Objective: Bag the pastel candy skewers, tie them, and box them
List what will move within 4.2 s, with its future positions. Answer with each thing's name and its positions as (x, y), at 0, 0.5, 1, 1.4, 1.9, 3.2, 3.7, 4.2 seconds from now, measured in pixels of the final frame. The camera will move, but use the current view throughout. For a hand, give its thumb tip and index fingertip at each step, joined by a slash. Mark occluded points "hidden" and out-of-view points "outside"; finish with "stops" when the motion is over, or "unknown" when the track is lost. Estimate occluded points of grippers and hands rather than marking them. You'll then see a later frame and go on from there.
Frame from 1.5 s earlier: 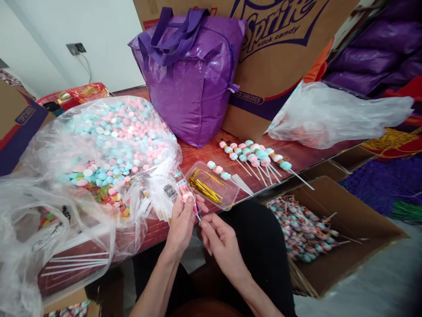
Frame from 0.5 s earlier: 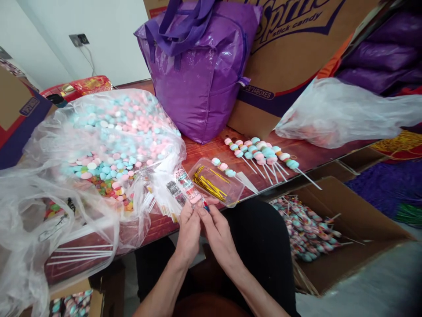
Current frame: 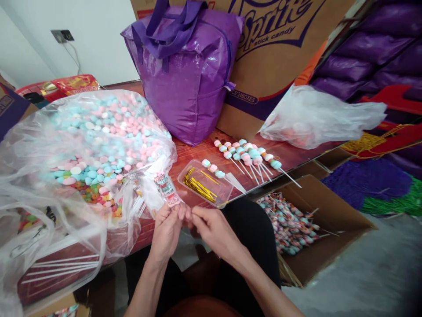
pastel candy skewer in printed wrapper: (171, 195) (174, 189) (175, 183) (181, 183) (186, 182) (204, 189) stops
gold twist tie: hidden hidden (202, 174) (203, 175) (196, 187) (201, 213) (200, 209) (199, 207)
left hand: (181, 204)/(180, 212) (176, 199)/(174, 209) (179, 194)/(176, 196) (184, 194)/(182, 198) (186, 193)/(182, 194) (201, 205)/(199, 205) (203, 203)/(201, 201) (202, 201)/(200, 204)
right hand: (189, 215)/(189, 230) (208, 186)/(206, 187) (208, 183)/(205, 184) (209, 182)/(206, 185) (202, 194)/(198, 199) (204, 208)/(205, 215) (203, 207)/(201, 211) (203, 206)/(204, 212)

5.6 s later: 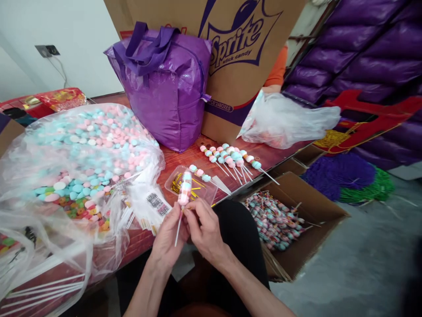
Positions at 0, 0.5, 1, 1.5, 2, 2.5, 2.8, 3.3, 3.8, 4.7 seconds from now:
pastel candy skewer in printed wrapper: (185, 191) (175, 198) (207, 206) (241, 212) hidden hidden hidden hidden hidden hidden
bunch of unwrapped pastel candy skewers: (229, 158) (229, 158) (229, 158) (229, 158) (229, 158) (219, 157) (203, 162) stops
gold twist tie: (183, 207) (186, 216) (219, 225) (253, 233) hidden hidden hidden hidden hidden hidden
left hand: (179, 203)/(185, 203) (186, 212)/(192, 213) unknown
right hand: (191, 208)/(186, 215) (194, 215)/(189, 225) (226, 240)/(216, 249) (264, 241)/(253, 254) (265, 166)/(264, 164) (233, 163)/(232, 161) (219, 165)/(215, 160) (190, 194)/(184, 191) (171, 203)/(171, 206) (183, 204)/(183, 209)

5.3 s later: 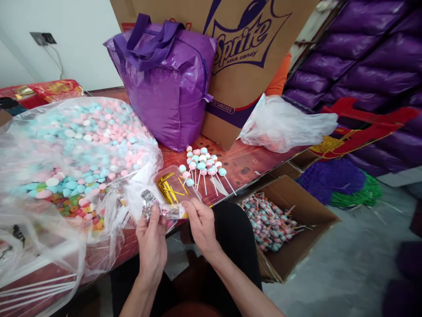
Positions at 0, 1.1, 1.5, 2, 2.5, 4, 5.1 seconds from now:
clear printed candy wrapper: (166, 211) (159, 199) (151, 200) (153, 201) (157, 207) (155, 202) (157, 203)
pastel candy skewer: hidden (204, 169) (206, 172) (191, 210) (180, 214) (167, 210) (166, 210)
left hand: (160, 204)/(157, 206) (146, 190)/(149, 198) (138, 191)/(141, 200) (138, 192)/(142, 201) (145, 196)/(148, 197) (158, 198)/(166, 198) (160, 196)/(168, 201)
right hand: (185, 203)/(193, 219) (198, 174)/(200, 172) (216, 191)/(213, 192) (218, 229)/(211, 228) (206, 227)/(199, 231) (182, 224)/(183, 233) (186, 221)/(183, 230)

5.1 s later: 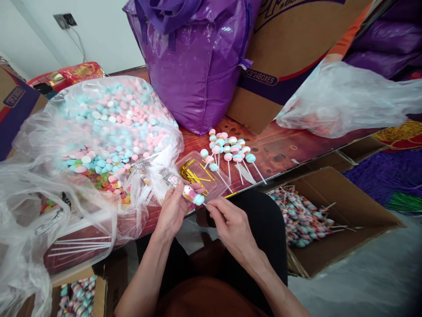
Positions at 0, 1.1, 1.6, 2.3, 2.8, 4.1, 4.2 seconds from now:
clear printed candy wrapper: (179, 185) (174, 177) (165, 176) (163, 177) (180, 170) (205, 177) (203, 176)
pastel candy skewer: (189, 192) (176, 180) (169, 181) (164, 181) (180, 175) (203, 182) (201, 180)
gold twist tie: hidden hidden hidden (190, 172) (194, 183) (198, 200) (197, 199)
left hand: (183, 178)/(191, 183) (190, 189)/(196, 190) (182, 194)/(185, 200) (172, 192)/(166, 200) (182, 186)/(177, 188) (197, 196)/(199, 194) (197, 197)/(197, 193)
right hand: (210, 205)/(206, 213) (197, 209)/(196, 221) (187, 197)/(189, 215) (195, 176)/(190, 177) (196, 182)/(200, 179) (202, 197)/(202, 201) (201, 197)/(201, 202)

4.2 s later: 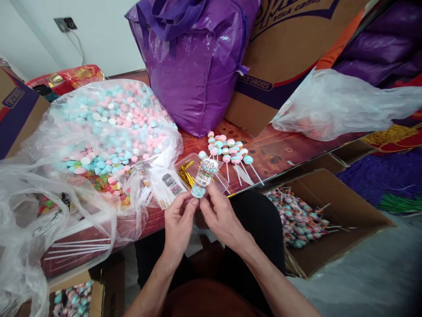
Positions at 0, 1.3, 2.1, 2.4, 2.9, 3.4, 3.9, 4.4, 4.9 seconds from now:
clear printed candy wrapper: (204, 177) (217, 182) hidden hidden hidden hidden hidden hidden hidden
pastel candy skewer: (202, 181) (219, 187) hidden hidden hidden hidden hidden hidden hidden
gold twist tie: (198, 200) (229, 209) hidden hidden hidden hidden hidden hidden hidden
clear printed candy wrapper: hidden hidden (172, 189) (181, 188) (191, 193) (192, 186) (182, 181) (177, 181) (178, 182)
pastel candy skewer: hidden hidden hidden hidden hidden hidden (239, 153) (217, 188) (212, 195)
left hand: (198, 197)/(198, 194) (229, 203)/(232, 216) (173, 189)/(171, 193) (185, 196)/(184, 203) (190, 187)/(188, 193) (180, 180)/(175, 189) (167, 175)/(167, 181) (166, 174)/(167, 183) (167, 178)/(166, 182)
right hand: (202, 197)/(202, 203) (238, 211)/(230, 218) (210, 211)/(206, 206) (196, 195)/(194, 200) (211, 191)/(211, 207) (217, 181)/(221, 201) (244, 164)/(242, 164) (246, 203)/(239, 206) (241, 208)/(234, 212)

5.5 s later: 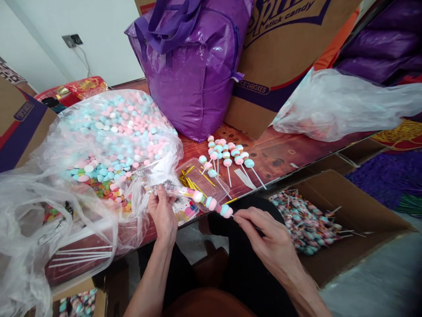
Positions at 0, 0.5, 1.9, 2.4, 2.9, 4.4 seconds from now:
clear printed candy wrapper: (173, 189) (175, 190) (173, 190) (172, 190) (169, 192) (181, 193)
pastel candy skewer: (209, 203) (209, 204) (205, 203) (206, 201) (201, 205) (187, 198)
left hand: (163, 184)/(164, 190) (166, 183)/(165, 190) (168, 183)/(165, 188) (162, 184)/(162, 187) (159, 185)/(158, 191) (188, 193)/(191, 192)
right hand: (237, 218)/(233, 220) (236, 217)/(233, 221) (231, 213)/(228, 217) (232, 213)/(227, 219) (225, 216)/(223, 225) (206, 213)/(205, 223)

